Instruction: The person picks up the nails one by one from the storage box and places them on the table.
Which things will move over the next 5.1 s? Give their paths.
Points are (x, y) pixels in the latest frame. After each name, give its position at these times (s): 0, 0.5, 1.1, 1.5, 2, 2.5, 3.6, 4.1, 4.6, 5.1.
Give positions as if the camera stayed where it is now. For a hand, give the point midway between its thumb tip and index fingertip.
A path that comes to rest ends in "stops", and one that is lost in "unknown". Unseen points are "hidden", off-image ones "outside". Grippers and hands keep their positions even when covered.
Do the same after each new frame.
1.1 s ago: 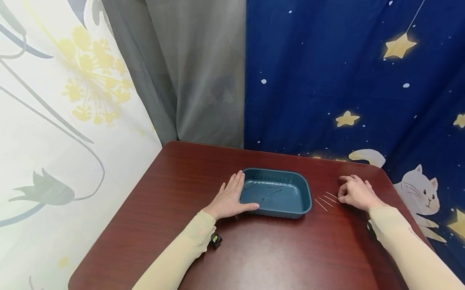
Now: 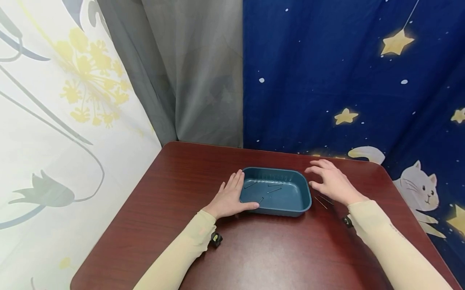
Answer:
thin metal nail: (262, 200) (262, 200) (262, 200) hidden hidden hidden (280, 182) (298, 171) (313, 170) (326, 175)
right hand: (304, 178) (277, 185) (260, 195) (256, 199) (256, 201) (259, 201) (284, 185) (302, 175) (318, 175) (330, 179)

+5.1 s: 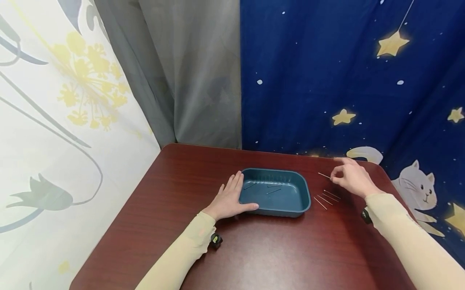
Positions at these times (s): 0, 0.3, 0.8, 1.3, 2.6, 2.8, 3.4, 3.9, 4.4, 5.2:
thin metal nail: (325, 176) (329, 181) (333, 189) stops
left hand: (245, 190) (245, 190) (245, 190) (246, 190) (273, 188) (275, 190) (277, 188) (274, 185) (270, 185) (265, 188)
right hand: (329, 180) (333, 185) (338, 193) (338, 194) (292, 182) (292, 183) unknown

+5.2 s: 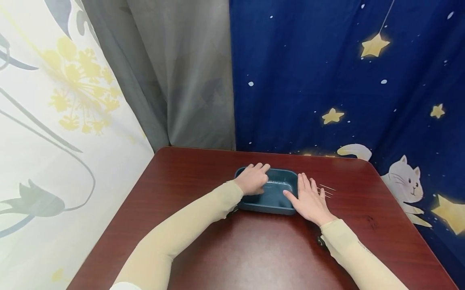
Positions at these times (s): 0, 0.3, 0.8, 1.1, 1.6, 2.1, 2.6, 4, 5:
thin metal nail: (271, 182) (256, 181) (235, 172) (219, 174) (210, 178) (208, 181) hidden (208, 181) (208, 181)
thin metal nail: (245, 184) (245, 184) (245, 184) (245, 184) (245, 184) (245, 184) (245, 184) hidden (254, 179)
left hand: (259, 188) (247, 183) (224, 173) (209, 178) (200, 181) (199, 186) (205, 177) (239, 186) (244, 186)

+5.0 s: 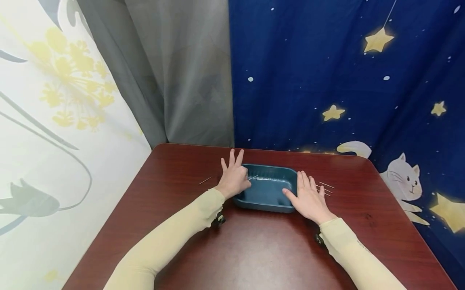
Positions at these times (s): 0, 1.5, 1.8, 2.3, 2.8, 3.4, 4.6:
thin metal nail: (253, 177) (218, 168) (211, 172) (211, 181) (209, 181) hidden (207, 183)
left hand: (242, 184) (208, 175) (201, 179) (201, 187) (199, 187) (207, 175) (253, 179)

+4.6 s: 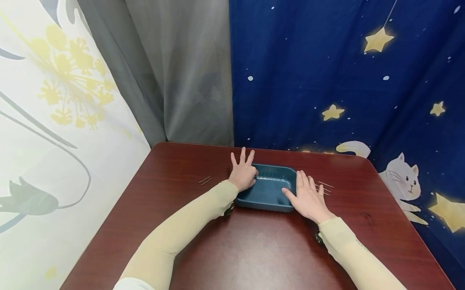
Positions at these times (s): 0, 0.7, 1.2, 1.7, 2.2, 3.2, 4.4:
thin metal nail: (263, 179) (263, 179) (263, 179) (265, 179) (260, 179) (238, 165) (213, 184)
left hand: (253, 178) (253, 182) (253, 185) (255, 189) (250, 187) (227, 172) (202, 190)

